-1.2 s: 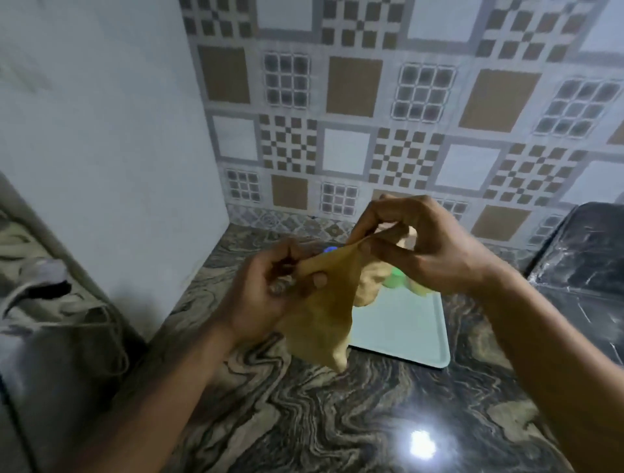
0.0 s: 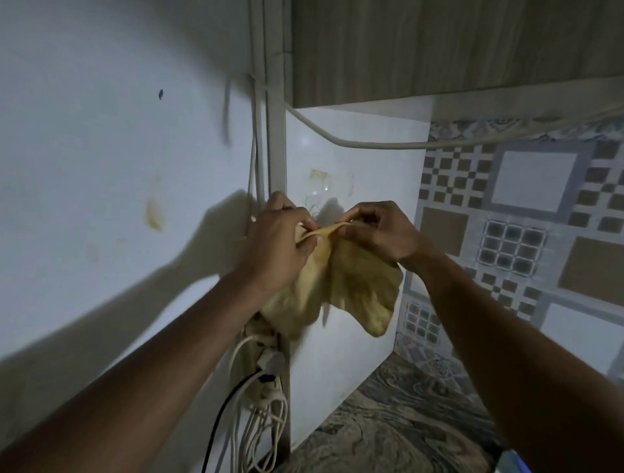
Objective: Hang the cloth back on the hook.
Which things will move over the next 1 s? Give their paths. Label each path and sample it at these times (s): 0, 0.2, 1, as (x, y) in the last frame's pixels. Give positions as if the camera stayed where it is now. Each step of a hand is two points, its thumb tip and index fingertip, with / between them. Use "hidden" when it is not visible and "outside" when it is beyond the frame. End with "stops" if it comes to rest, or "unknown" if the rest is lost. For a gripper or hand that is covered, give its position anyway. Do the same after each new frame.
yellow cloth: (331, 275) (327, 267) (324, 286)
left hand: (318, 238)/(315, 226) (317, 228)/(312, 216) (322, 286)/(314, 261)
right hand: (341, 226)/(338, 226) (333, 215)/(331, 218) (334, 261)/(330, 259)

